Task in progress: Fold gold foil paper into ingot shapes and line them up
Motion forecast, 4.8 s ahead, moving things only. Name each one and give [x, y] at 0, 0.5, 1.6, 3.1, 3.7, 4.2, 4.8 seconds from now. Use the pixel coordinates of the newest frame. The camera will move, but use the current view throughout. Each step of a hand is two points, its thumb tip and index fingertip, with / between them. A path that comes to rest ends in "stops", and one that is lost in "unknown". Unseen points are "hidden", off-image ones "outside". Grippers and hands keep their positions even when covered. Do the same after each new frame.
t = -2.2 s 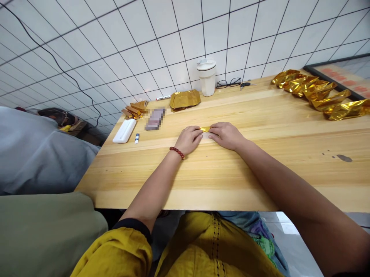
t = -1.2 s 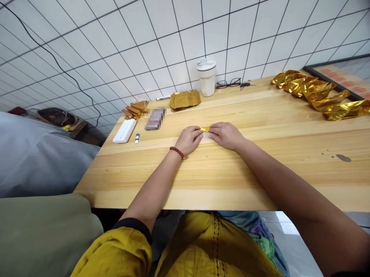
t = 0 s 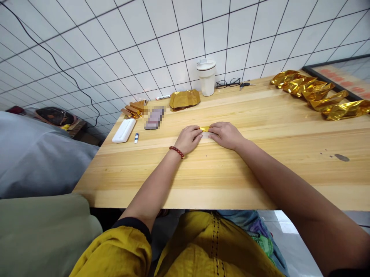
right hand: [209, 135]/[207, 133] [209, 135]/[207, 132] [209, 135]/[207, 133] [218, 127]/[216, 130] [220, 126]/[218, 119] [213, 130]/[210, 128] [213, 125]/[215, 115]

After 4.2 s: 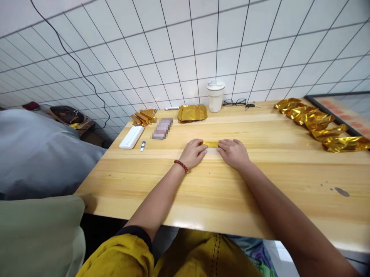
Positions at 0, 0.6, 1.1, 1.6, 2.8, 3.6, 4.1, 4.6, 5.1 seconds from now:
right hand: [218, 149]/[216, 146] [219, 144]/[221, 135] [204, 162]/[203, 140] [208, 154]/[218, 137] [217, 156]/[225, 138] [218, 153]/[228, 140] [204, 161]/[209, 147] [212, 151]/[224, 137] [203, 162]/[206, 147]

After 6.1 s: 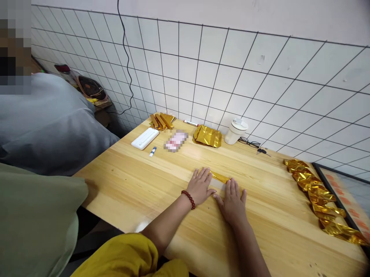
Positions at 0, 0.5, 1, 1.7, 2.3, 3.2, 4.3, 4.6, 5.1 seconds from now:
left hand: [216, 191]/[212, 174] [200, 186]/[195, 166] [230, 194]/[229, 179] [208, 188]/[207, 171] [212, 190]/[208, 170] [212, 190]/[208, 170] [212, 188]/[208, 169] [221, 196]/[225, 179] [221, 195]/[218, 178]
right hand: [214, 192]/[227, 181] [216, 192]/[229, 182] [221, 193]/[228, 181] [205, 186]/[212, 172] [222, 191]/[234, 182] [221, 191]/[230, 182] [219, 196]/[228, 182] [220, 196]/[224, 184] [221, 196]/[224, 184]

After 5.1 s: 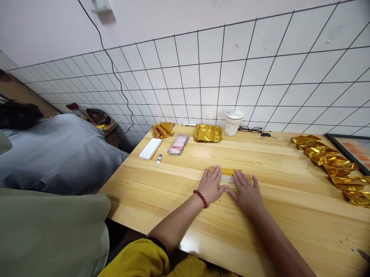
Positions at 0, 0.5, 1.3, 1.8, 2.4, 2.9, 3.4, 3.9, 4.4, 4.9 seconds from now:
folded gold foil strip: [225, 175] [224, 175] [227, 176] [226, 175] [228, 176] [225, 175] [227, 177] [226, 181] [223, 180] [238, 175]
left hand: [228, 185]/[223, 170] [228, 186]/[223, 171] [228, 186]/[223, 171] [227, 186]/[224, 171] [227, 185]/[224, 171] [227, 185]/[225, 171] [228, 186]/[222, 171] [221, 186]/[220, 165] [215, 181]/[213, 159] [223, 191]/[233, 186]
right hand: [229, 186]/[231, 174] [224, 185]/[231, 168] [233, 182]/[247, 169] [224, 187]/[228, 173] [229, 185]/[238, 173] [224, 187]/[227, 172] [233, 185]/[234, 177] [231, 186]/[236, 185] [229, 196]/[227, 187] [230, 187]/[236, 177]

